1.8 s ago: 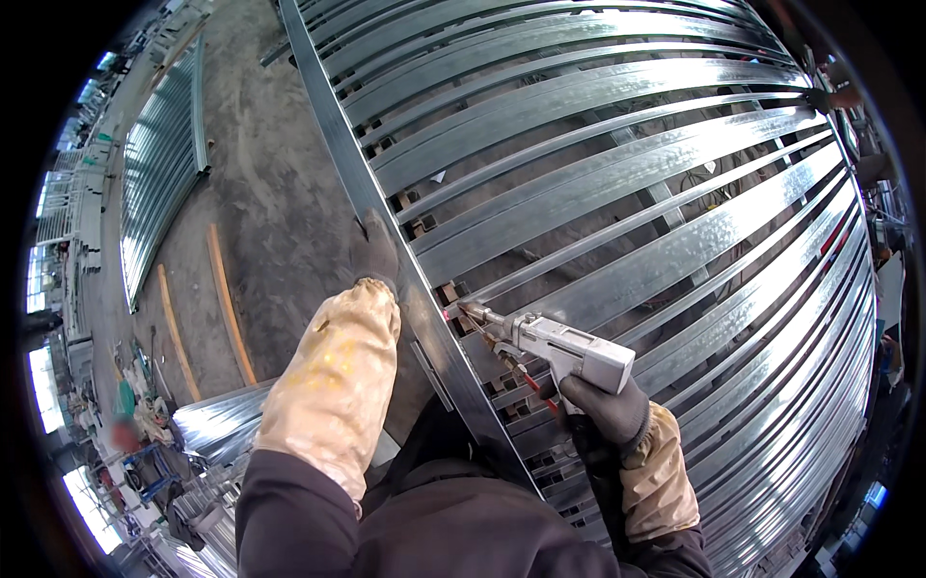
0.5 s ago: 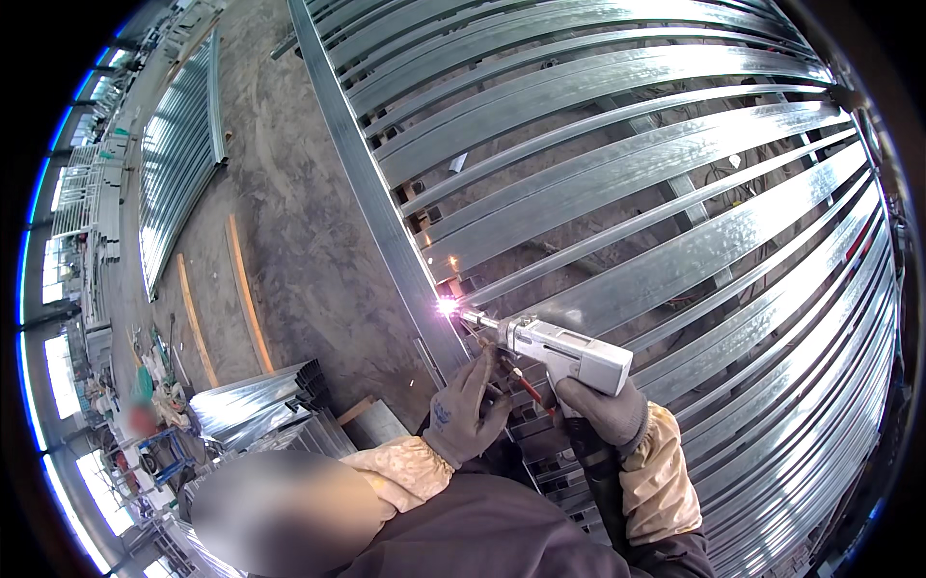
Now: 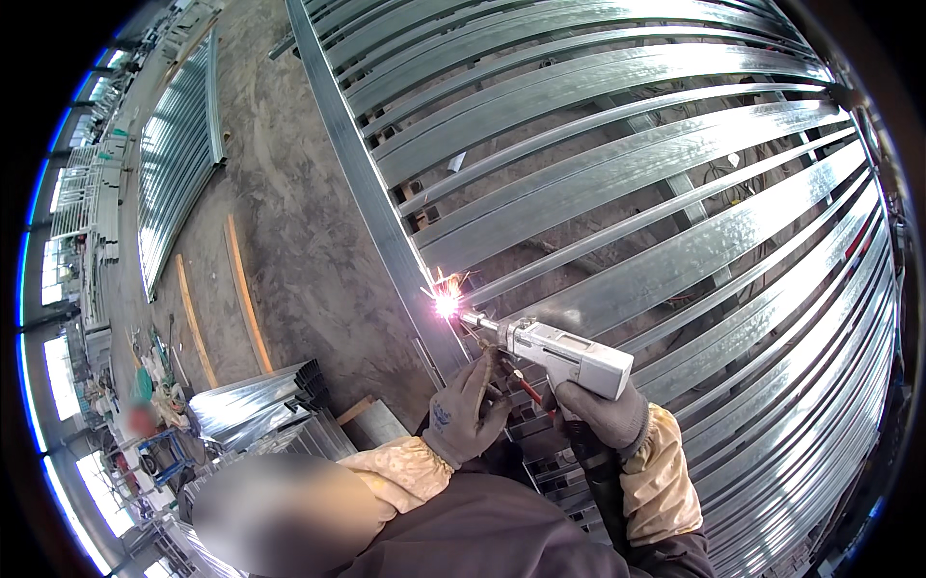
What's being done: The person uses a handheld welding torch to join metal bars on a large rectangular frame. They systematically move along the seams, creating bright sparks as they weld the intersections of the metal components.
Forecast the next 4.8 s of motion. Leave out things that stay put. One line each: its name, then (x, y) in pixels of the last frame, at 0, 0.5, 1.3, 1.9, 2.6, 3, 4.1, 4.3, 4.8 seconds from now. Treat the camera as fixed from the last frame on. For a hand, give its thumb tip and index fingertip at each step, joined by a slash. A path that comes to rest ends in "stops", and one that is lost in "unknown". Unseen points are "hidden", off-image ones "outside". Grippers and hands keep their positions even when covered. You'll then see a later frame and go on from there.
right hand: (557, 391)/(548, 370) (558, 393)/(547, 367) (561, 398)/(549, 380) (562, 399)/(551, 392) (564, 401)/(552, 390) (562, 402)/(551, 382) (551, 400)/(544, 369) (550, 399)/(544, 373) (551, 396)/(546, 384)

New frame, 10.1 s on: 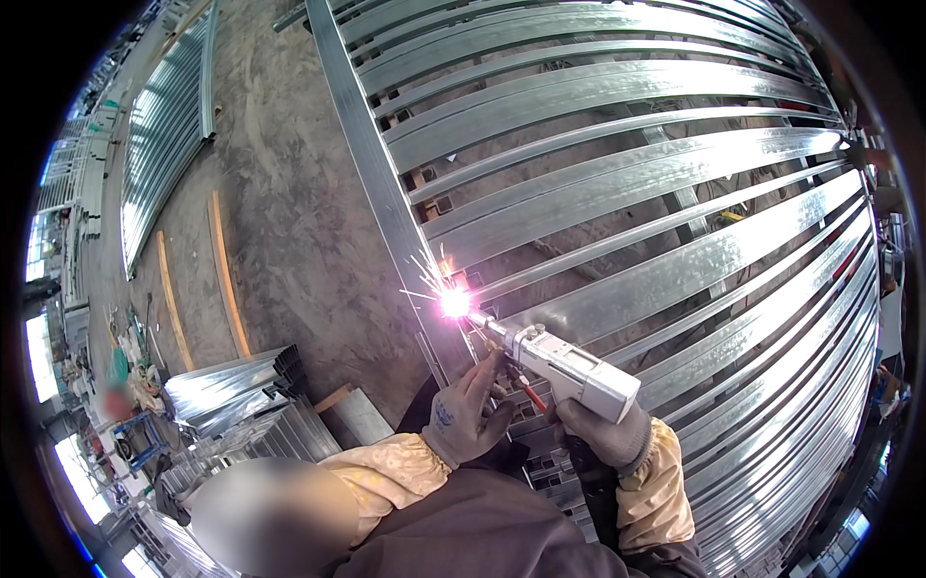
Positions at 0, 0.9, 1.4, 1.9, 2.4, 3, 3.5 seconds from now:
silver handheld laser welding torch: (573, 370) (573, 373) (574, 374) (581, 378) (571, 387) (552, 396) (552, 396)
right hand: (560, 411)/(551, 376) (561, 411)/(553, 382) (562, 414)/(553, 380) (567, 416)/(557, 381) (553, 428)/(546, 383) (534, 431)/(535, 368) (535, 434)/(540, 366)

